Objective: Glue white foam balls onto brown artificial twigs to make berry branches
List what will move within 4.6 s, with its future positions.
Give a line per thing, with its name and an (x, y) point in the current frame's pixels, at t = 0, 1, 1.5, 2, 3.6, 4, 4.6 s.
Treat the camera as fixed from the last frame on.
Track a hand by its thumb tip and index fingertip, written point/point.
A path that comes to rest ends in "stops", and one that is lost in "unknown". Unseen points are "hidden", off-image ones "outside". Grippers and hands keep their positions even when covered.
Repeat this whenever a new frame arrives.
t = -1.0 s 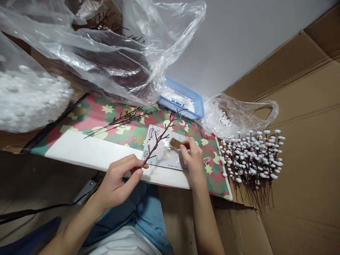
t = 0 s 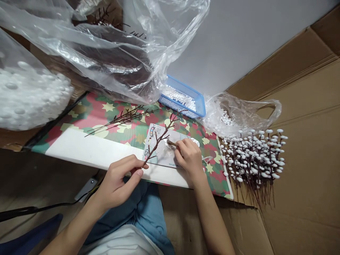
brown artificial twig: (160, 140) (162, 141) (162, 141) (161, 133) (208, 19) outside outside
left hand: (140, 168)/(147, 171) (145, 169)/(150, 171) (144, 168)/(150, 171) (153, 165)/(159, 164) (188, 74)/(186, 81) (232, 24)/(229, 36) (253, 34)/(239, 45)
right hand: (179, 147)/(175, 149) (177, 144)/(176, 147) (180, 143)/(180, 145) (147, 180)/(146, 183) (218, 112)/(221, 111) (217, 112)/(220, 112) (249, 85)/(245, 88)

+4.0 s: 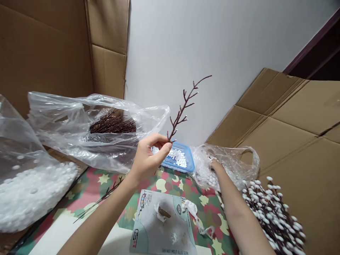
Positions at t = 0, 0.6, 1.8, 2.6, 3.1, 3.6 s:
brown artificial twig: (178, 119) (187, 123) (193, 136) (203, 134) (200, 140) (201, 143)
left hand: (170, 144)/(171, 148) (182, 148)/(178, 151) (190, 156)/(187, 160) (186, 153)/(184, 157) (185, 153)/(183, 159) (184, 155)/(183, 160)
right hand: (208, 161)/(210, 160) (216, 144)/(216, 145) (192, 162)/(200, 155) (197, 155)/(203, 154) (194, 156)/(201, 155) (193, 157)/(197, 157)

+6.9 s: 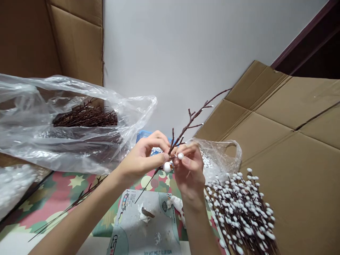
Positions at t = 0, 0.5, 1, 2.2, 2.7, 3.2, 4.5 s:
brown artificial twig: (181, 136) (183, 141) (186, 141) (190, 142) (168, 147) (146, 128) (169, 147)
large white foam ball: (167, 167) (170, 167) (171, 167) (178, 174) (170, 179) (143, 161) (160, 172)
small white foam ball: (181, 156) (179, 156) (178, 157) (182, 159) (166, 153) (147, 146) hidden
left hand: (172, 156)/(168, 163) (170, 155)/(169, 161) (172, 155)/(170, 160) (159, 137)/(155, 146) (172, 153)/(168, 152) (152, 134)/(148, 138) (173, 151)/(169, 155)
right hand: (180, 156)/(183, 157) (179, 157)/(182, 157) (178, 158)/(181, 158) (181, 159)/(183, 158) (168, 162)/(168, 163) (159, 146)/(159, 148) (179, 153)/(181, 154)

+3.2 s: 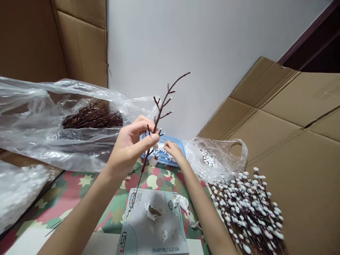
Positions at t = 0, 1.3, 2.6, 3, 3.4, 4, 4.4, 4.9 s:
brown artificial twig: (155, 129) (176, 147) (165, 138) (165, 140) (172, 149) (170, 151) (170, 153) (169, 154)
large white foam ball: (153, 161) (169, 171) hidden hidden (159, 177) hidden hidden hidden
small white foam ball: hidden (186, 151) (174, 143) (175, 145) (181, 154) (180, 156) stops
left hand: (160, 135)/(157, 139) (180, 151)/(176, 154) (169, 142)/(165, 145) (169, 143)/(165, 147) (176, 151)/(172, 153) (173, 153)/(172, 156) stops
right hand: (164, 146)/(164, 148) (186, 152)/(189, 154) unknown

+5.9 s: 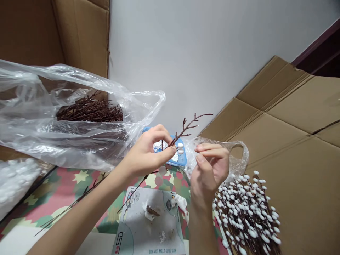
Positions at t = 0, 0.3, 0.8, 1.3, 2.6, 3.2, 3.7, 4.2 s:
large white foam ball: hidden hidden hidden hidden hidden hidden (161, 163) (166, 172)
small white foam ball: (181, 152) (180, 149) (180, 149) (178, 146) (179, 148) (181, 153) (175, 146) (183, 153)
small white foam ball: (180, 145) (179, 144) (179, 143) (177, 140) (178, 142) (181, 148) (174, 140) (183, 146)
left hand: (175, 147)/(171, 152) (174, 147)/(171, 150) (174, 146)/(170, 150) (174, 144)/(169, 147) (174, 147)/(169, 150) (176, 151)/(172, 153) (170, 143)/(166, 147) (180, 152)/(173, 154)
right hand: (196, 153)/(200, 155) (189, 158)/(191, 164) (190, 166)/(200, 166) (191, 176)/(203, 179) unknown

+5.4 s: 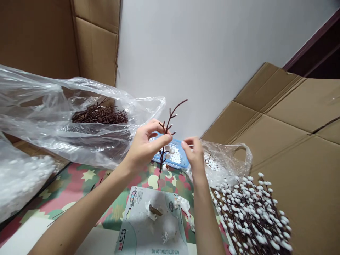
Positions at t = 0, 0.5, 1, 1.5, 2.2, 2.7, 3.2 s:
brown artificial twig: (163, 142) (156, 138) (156, 140) (169, 157) (171, 158) stops
large white foam ball: (165, 168) (158, 163) (158, 164) (160, 179) hidden hidden hidden
small white foam ball: (172, 151) (164, 143) (163, 144) hidden hidden hidden hidden
left hand: (173, 136)/(171, 139) (165, 127)/(162, 131) (164, 127)/(163, 132) (182, 151)/(177, 154) (184, 152)/(178, 157) (185, 151)/(180, 157) (185, 152)/(181, 158)

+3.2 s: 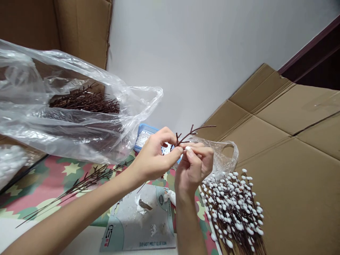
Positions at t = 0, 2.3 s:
brown artificial twig: (168, 155) (154, 149)
small white foam ball: (188, 149) (171, 130)
left hand: (182, 148)/(178, 154) (170, 127)/(164, 133)
right hand: (188, 149)/(189, 154) (194, 159)/(198, 158)

